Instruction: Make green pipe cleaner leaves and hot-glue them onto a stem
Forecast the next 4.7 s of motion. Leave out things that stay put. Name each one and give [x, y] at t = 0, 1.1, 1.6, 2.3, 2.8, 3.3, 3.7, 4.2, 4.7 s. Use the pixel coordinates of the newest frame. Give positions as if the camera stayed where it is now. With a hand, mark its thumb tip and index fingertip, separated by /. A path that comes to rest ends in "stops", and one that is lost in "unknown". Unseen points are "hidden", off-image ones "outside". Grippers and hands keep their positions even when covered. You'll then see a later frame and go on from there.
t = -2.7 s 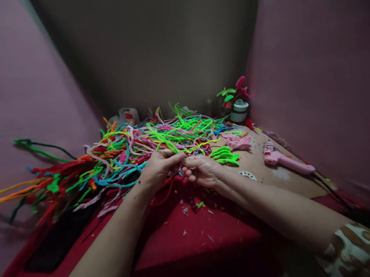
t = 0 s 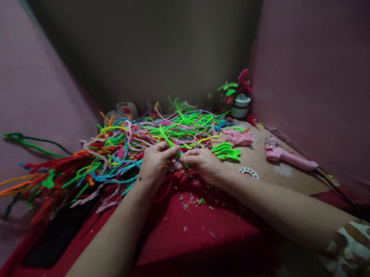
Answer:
left hand: [182, 148]/[173, 154] [182, 148]/[173, 158] [183, 148]/[177, 155] [185, 149]/[177, 155] [184, 150]/[177, 160] [180, 152]/[182, 154] [178, 162]/[176, 167] [178, 152]/[178, 148] [184, 154]/[179, 162]
right hand: [180, 161]/[180, 163] [182, 170]/[184, 169] [182, 161]/[182, 164] [182, 159]/[183, 165] [184, 157]/[185, 159] [184, 157]/[185, 160] [183, 163]/[186, 171] [183, 153]/[185, 160] [185, 158]/[187, 167]

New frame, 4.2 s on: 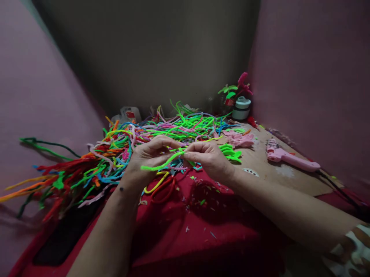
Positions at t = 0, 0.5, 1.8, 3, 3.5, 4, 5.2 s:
bright green pipe cleaner: [175, 156] [180, 154] [179, 158] [179, 159] [181, 162] [180, 169] [187, 169]
left hand: [179, 154]/[179, 150] [186, 156]/[180, 163] [178, 155]/[174, 161] [178, 152]/[175, 158] [181, 153]/[179, 160] [184, 157]/[181, 160] [186, 156]/[182, 157]
right hand: [184, 155]/[186, 162] [186, 159]/[189, 168] [183, 160]/[180, 165] [179, 166]/[179, 170] [181, 162]/[180, 168] [182, 159]/[185, 163] [180, 167]/[184, 170]

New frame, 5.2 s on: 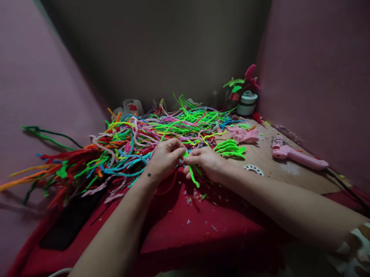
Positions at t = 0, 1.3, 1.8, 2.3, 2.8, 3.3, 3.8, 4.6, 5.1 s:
bright green pipe cleaner: [189, 163] [201, 143] [198, 148] [193, 144] [191, 147] [190, 148] [189, 148] [194, 145] [195, 144]
left hand: [188, 149]/[185, 151] [197, 152]/[199, 147] [197, 157]/[204, 157] [188, 144]/[190, 148] [188, 152]/[190, 151] [190, 156]/[189, 153] [185, 157]/[188, 156] [186, 154]/[185, 158] [188, 155]/[188, 157]
right hand: [183, 160]/[187, 163] [198, 138]/[198, 138] [193, 144]/[196, 142] [193, 149]/[197, 151] [192, 153]/[191, 152] [192, 156]/[190, 156] [191, 155]/[192, 160] [192, 148]/[199, 154] [193, 149]/[199, 154]

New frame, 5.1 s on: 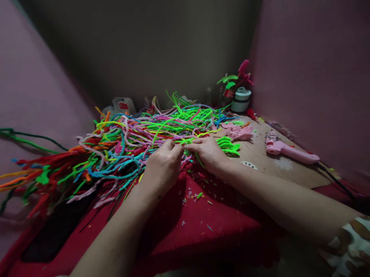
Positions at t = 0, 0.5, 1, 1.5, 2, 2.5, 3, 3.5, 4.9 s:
bright green pipe cleaner: [188, 143] [186, 144] [186, 144] [184, 145] [185, 145] [186, 146] [187, 144] [179, 138] [178, 138]
left hand: [181, 154]/[181, 156] [183, 151]/[184, 148] [186, 145]/[180, 145] [189, 155]/[178, 132] [187, 163]/[188, 150] [183, 170]/[189, 147] [189, 151]/[185, 151] [180, 146]/[176, 148] [186, 150]/[182, 143]
right hand: [187, 148]/[193, 153] [182, 148]/[188, 153] [181, 146]/[183, 150] [182, 148]/[183, 148] [184, 145]/[185, 145] [186, 143]/[188, 143] [183, 142]/[187, 144] [179, 151]/[185, 154] [182, 144]/[187, 148]

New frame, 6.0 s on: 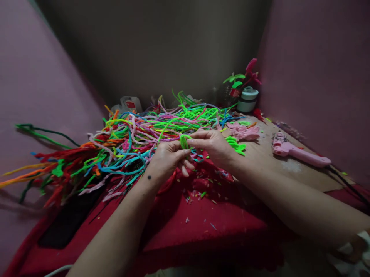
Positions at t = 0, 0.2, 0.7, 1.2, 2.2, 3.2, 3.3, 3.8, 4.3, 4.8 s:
bright green pipe cleaner: [184, 142] [189, 144] [190, 147] [189, 148] [182, 153] [183, 154] [183, 155] [186, 154] [183, 150] [184, 148]
left hand: [196, 153]/[195, 151] [195, 158]/[197, 157] [188, 151]/[185, 154] [186, 151]/[186, 154] [183, 144]/[184, 140] [185, 146]/[183, 153] [186, 147]/[182, 155] [185, 144]/[179, 153] [186, 146]/[178, 154] [188, 150]/[179, 159]
right hand: [187, 143]/[188, 146] [186, 146]/[190, 146] [187, 143]/[192, 144] [187, 143]/[192, 146] [181, 153]/[185, 161] [181, 155]/[187, 165] [181, 155]/[187, 164] [183, 155]/[188, 161] [186, 152]/[190, 156] [191, 155]/[190, 159]

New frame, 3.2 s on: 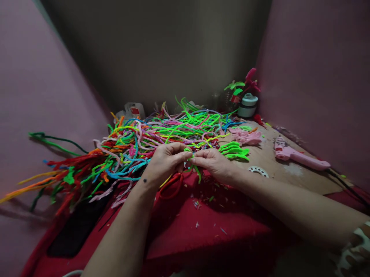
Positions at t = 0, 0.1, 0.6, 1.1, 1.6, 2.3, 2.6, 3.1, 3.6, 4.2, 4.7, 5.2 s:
bright green pipe cleaner: [192, 160] [192, 161] [195, 160] [192, 156] [192, 153] [192, 159] [196, 163] [194, 157] [198, 150] [202, 143] [200, 146] [198, 150]
left hand: [194, 152]/[191, 159] [194, 153]/[191, 160] [194, 150]/[188, 159] [195, 152]/[187, 159] [195, 155]/[187, 164] [195, 151]/[187, 162] [194, 152]/[193, 157] [194, 148]/[193, 151] [190, 157]/[188, 162] [207, 157]/[204, 161] [200, 149]/[199, 150] [198, 152]/[193, 159]
right hand: [190, 161]/[196, 170] [190, 161]/[196, 170] [191, 160]/[197, 167] [194, 157]/[198, 162] [198, 161]/[198, 165] [191, 163]/[195, 170] [193, 163]/[197, 168] [190, 158]/[196, 167] [195, 152]/[203, 162] [197, 147]/[200, 151] [196, 148]/[203, 155] [196, 150]/[198, 150]

